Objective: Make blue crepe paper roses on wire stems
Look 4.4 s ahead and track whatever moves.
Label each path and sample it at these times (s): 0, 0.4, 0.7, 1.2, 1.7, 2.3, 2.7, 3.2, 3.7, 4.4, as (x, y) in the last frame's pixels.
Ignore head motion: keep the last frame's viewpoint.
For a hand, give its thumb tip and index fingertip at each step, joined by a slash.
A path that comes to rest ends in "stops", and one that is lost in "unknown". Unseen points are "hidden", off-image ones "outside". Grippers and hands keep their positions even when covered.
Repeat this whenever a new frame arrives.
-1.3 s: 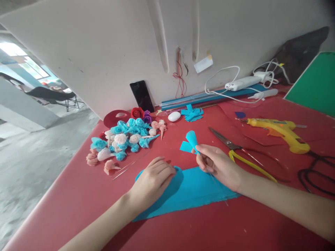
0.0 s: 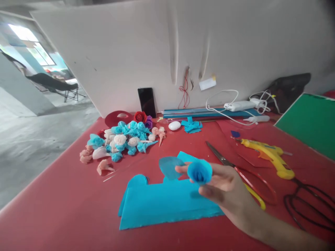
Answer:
blue crepe paper rose on wire stem: (199, 172) (227, 172) (233, 159) (214, 156) (212, 151) (210, 151) (209, 149) (213, 147) (217, 146) (211, 148)
blue crepe paper petal: (171, 167) (187, 148) (192, 136) (203, 139) (201, 140) (200, 138) (197, 141) (199, 140) (200, 138) (195, 139)
right hand: (198, 190)/(187, 173) (211, 179)/(211, 161) (214, 173)/(212, 161) (206, 171)/(210, 171) (203, 170)/(208, 175) (207, 168)/(209, 176) (204, 167)/(207, 169) (209, 165)/(210, 171) (221, 164)/(218, 177) (208, 167)/(202, 172)

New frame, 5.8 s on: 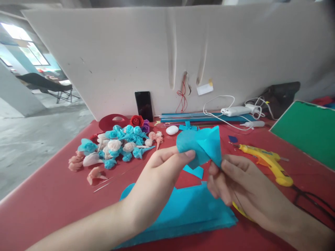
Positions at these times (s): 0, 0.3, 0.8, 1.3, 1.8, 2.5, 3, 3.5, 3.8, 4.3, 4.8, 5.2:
blue crepe paper rose on wire stem: (211, 144) (220, 144) (209, 156) (209, 158) (212, 162) (222, 181) (209, 171) (206, 161) (211, 156) (202, 172) (202, 178) (209, 182)
blue crepe paper petal: (189, 146) (190, 146) (193, 149) (195, 150) (199, 152) (202, 173) (193, 167) (193, 160) (198, 154) (202, 166) (203, 174) hidden
left hand: (196, 149)/(197, 166) (194, 148)/(201, 162) (203, 155)/(235, 175) (204, 159)/(236, 184) (204, 164)/(234, 181) (218, 189)/(238, 170) (222, 187)/(229, 194) (223, 187)/(234, 186) (204, 184)/(225, 165) (207, 186)/(214, 166) (207, 190)/(221, 172) (208, 188)/(216, 187)
right hand: (215, 160)/(211, 176) (221, 162)/(215, 175) (211, 176)/(210, 185) (206, 179)/(210, 188) (209, 179)/(210, 189) (206, 185)/(208, 177) (205, 186)/(201, 184) (204, 184)/(200, 188) (217, 175)/(228, 195) (213, 192)/(225, 200) (215, 198)/(219, 206) (215, 202)/(221, 208)

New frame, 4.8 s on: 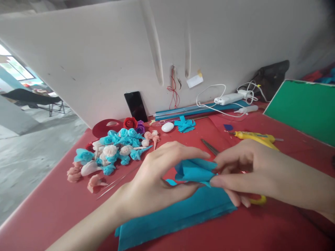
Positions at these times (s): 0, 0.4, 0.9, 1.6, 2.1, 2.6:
blue crepe paper rose on wire stem: (195, 171) (202, 174) (201, 180) (195, 181) (196, 189) (197, 192)
left hand: (200, 182)/(209, 163) (200, 180)/(207, 178) (201, 182)/(206, 185) (206, 192)/(211, 192) (207, 193)/(211, 200) (211, 201)/(211, 206)
right hand: (209, 188)/(213, 195) (209, 193)/(215, 198) (210, 186)/(215, 202) (214, 188)/(215, 201) (216, 196)/(216, 208) (223, 201)/(219, 209)

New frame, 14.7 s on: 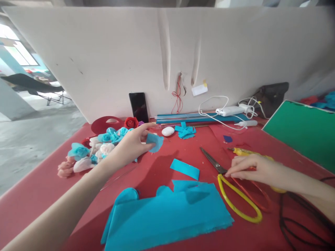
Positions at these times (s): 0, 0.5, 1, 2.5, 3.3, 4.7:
blue crepe paper rose on wire stem: (186, 187) (183, 174) (194, 110) (150, 155) (152, 157) (240, 78)
blue crepe paper petal: (154, 142) (163, 147) (186, 169) (206, 213) (209, 198) (247, 141)
left hand: (154, 142)/(159, 126) (165, 148)/(168, 131) (189, 166)/(187, 139) (212, 199)/(203, 164) (208, 196)/(203, 164) (180, 168)/(181, 162)
right hand: (230, 173)/(228, 182) (230, 175)/(227, 179) (231, 158)/(225, 162) (219, 189)/(210, 188) (221, 180)/(213, 184) (256, 141)/(241, 140)

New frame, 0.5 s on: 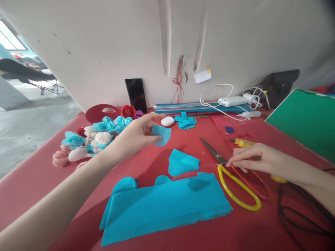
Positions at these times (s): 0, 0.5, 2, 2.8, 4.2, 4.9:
blue crepe paper rose on wire stem: (182, 164) (196, 95) (147, 143) (149, 145) (254, 53) (212, 82)
blue crepe paper petal: (161, 135) (186, 158) (206, 203) (209, 188) (254, 129) (229, 146)
left hand: (164, 137)/(167, 118) (190, 155)/(188, 127) (213, 189)/(203, 154) (209, 186)/(204, 153) (179, 158)/(181, 152) (178, 150)/(173, 154)
right hand: (232, 164)/(228, 169) (235, 147)/(228, 151) (222, 179)/(212, 178) (224, 170)/(215, 174) (265, 129)/(247, 128) (244, 143)/(238, 142)

